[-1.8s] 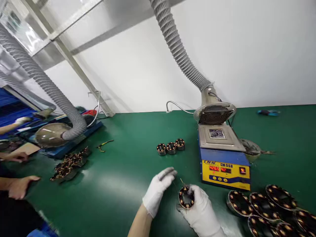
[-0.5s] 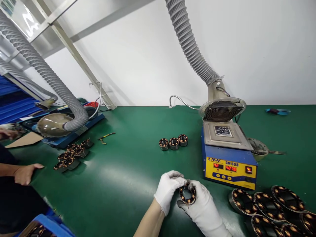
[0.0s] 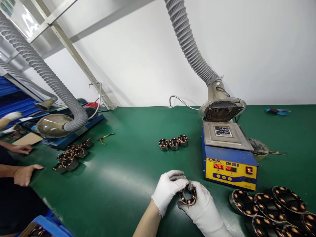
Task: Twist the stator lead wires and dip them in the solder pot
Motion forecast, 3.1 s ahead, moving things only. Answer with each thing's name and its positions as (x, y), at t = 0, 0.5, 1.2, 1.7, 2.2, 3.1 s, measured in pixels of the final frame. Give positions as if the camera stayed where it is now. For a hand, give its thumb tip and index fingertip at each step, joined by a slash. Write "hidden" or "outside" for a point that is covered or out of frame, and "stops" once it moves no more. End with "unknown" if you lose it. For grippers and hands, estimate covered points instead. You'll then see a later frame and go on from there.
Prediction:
left hand: (188, 183)/(184, 174) (185, 177)/(182, 171) (182, 175)/(181, 171) (190, 181)/(190, 175) (182, 182)/(183, 179) (177, 173)/(180, 177)

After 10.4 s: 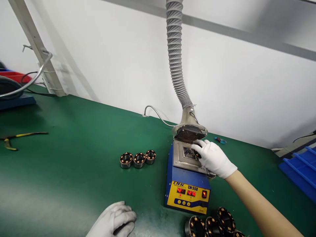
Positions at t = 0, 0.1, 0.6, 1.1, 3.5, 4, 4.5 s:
copper-wound ring stator: (197, 152) (197, 152) (198, 152) (198, 153) (213, 144) (231, 169) (243, 194)
right hand: (203, 152)/(191, 147) (202, 152)/(191, 147) (203, 153)/(192, 147) (204, 153)/(192, 147) (221, 140)/(214, 136) (245, 163)/(235, 154) (266, 186)/(247, 171)

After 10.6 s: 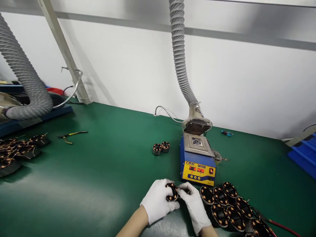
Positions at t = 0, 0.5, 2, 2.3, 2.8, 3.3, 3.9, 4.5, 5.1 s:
copper-wound ring stator: (171, 192) (166, 198) (174, 194) (172, 199) (168, 198) stops
left hand: (177, 206)/(176, 199) (171, 194)/(169, 191) (175, 215)/(176, 184) (163, 176)/(162, 176) (161, 175)/(160, 174) (163, 173)/(163, 172) (166, 178)/(164, 174) (168, 190)/(164, 181) (168, 189)/(162, 185)
right hand: (177, 188)/(180, 190) (173, 196)/(166, 192) (180, 186)/(168, 186) (175, 195)/(167, 194) (163, 206)/(166, 187) (163, 205)/(168, 195) stops

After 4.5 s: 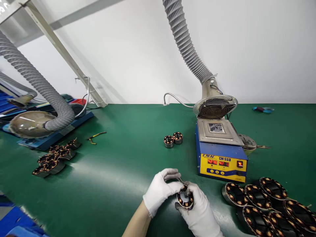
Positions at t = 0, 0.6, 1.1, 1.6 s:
left hand: (183, 187)/(178, 175) (183, 185)/(177, 180) (174, 171)/(171, 168) (170, 168)/(175, 178)

